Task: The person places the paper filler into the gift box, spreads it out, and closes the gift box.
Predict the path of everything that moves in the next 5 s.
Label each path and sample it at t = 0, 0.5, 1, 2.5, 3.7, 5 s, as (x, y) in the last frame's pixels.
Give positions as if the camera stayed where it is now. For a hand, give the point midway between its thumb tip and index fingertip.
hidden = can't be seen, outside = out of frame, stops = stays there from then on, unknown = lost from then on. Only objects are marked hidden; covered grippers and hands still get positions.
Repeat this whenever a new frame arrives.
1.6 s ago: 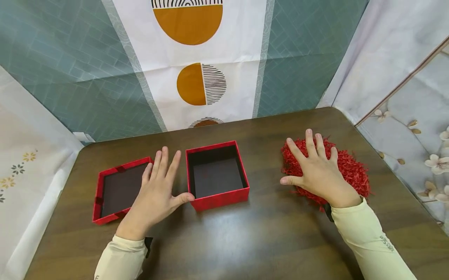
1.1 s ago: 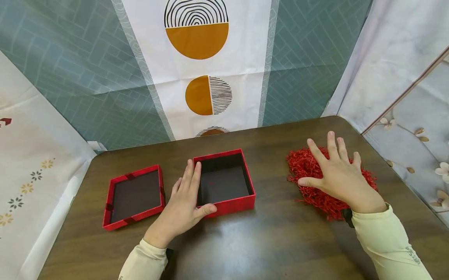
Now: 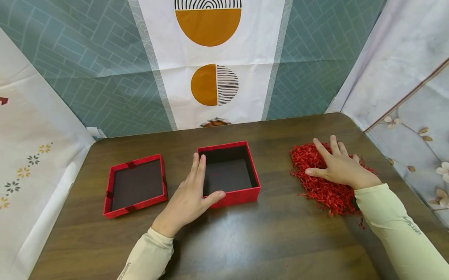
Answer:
red shredded paper filler: (330, 178) (331, 177) (332, 178) (329, 155) (305, 136) (236, 99)
right hand: (309, 154) (307, 161) (314, 159) (332, 132) (308, 110) (248, 68)

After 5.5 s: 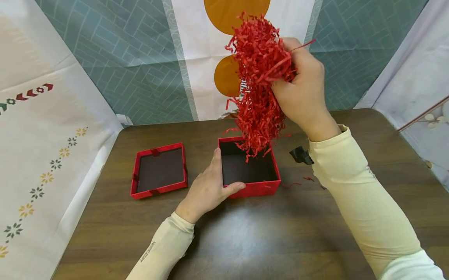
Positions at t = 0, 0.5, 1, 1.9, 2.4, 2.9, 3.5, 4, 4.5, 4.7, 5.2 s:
red shredded paper filler: (259, 83) (252, 136) (249, 149) (239, 164) (238, 165) (235, 166) (241, 164) (247, 164) stops
small clump of red paper scraps: hidden (345, 162) (345, 162) (345, 162) (345, 162) (345, 162) (345, 162) (345, 162) (348, 160) (345, 160) (326, 175)
right hand: (268, 58) (257, 116) (254, 139) (242, 166) (233, 171) (232, 163) (244, 162) (274, 143) (357, 149) (353, 158) (330, 166)

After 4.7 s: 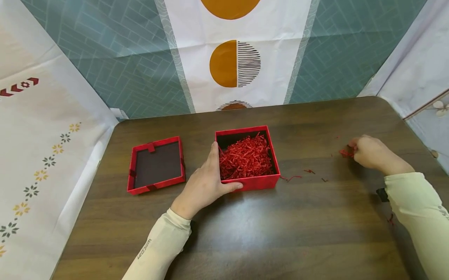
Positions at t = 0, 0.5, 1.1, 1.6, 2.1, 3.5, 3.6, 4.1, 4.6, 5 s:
small clump of red paper scraps: (347, 152) (327, 167) (328, 169) (328, 169) (328, 169) (328, 169) (328, 169) (329, 166) (325, 171) (328, 180)
right hand: (356, 149) (332, 158) (335, 144) (342, 167) (408, 219) (283, 183) (288, 183) (318, 177) (317, 170) (325, 181)

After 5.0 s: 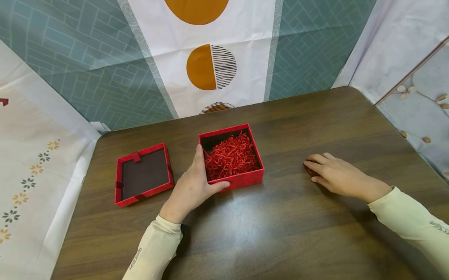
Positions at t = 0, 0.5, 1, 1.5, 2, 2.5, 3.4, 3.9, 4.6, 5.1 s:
red gift box lid with ribbon bow: (144, 174) (144, 174) (144, 174) (144, 174) (144, 174) (144, 174) (144, 174) (139, 174) (146, 171) (143, 158)
small clump of red paper scraps: (309, 170) (309, 172) (308, 171) (304, 149) (242, 135) hidden hidden hidden hidden hidden
right hand: (306, 172) (309, 176) (312, 174) (297, 148) (240, 134) (228, 138) (177, 161) (154, 171) (163, 164) (160, 158)

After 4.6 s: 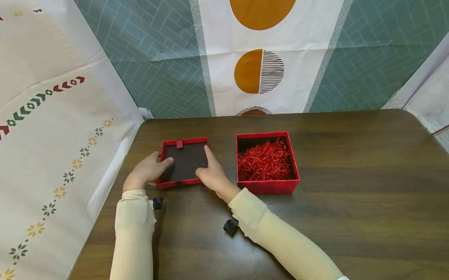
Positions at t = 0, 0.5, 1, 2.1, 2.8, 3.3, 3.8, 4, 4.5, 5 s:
red gift box lid with ribbon bow: (183, 162) (184, 149) (186, 136) (239, 121) (265, 117) (271, 142) (271, 148) (269, 147) (267, 139) (270, 146)
left hand: (165, 158) (161, 144) (159, 131) (191, 141) (223, 143) (238, 166) (238, 173) (238, 172) (236, 166) (239, 174)
right hand: (201, 158) (200, 151) (207, 141) (275, 119) (300, 141) (302, 164) (300, 170) (299, 169) (297, 160) (299, 170)

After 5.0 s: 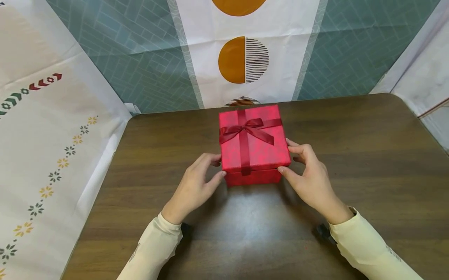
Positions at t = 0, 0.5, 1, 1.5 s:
red gift box lid with ribbon bow: (253, 138) (254, 146) (249, 145) (249, 146)

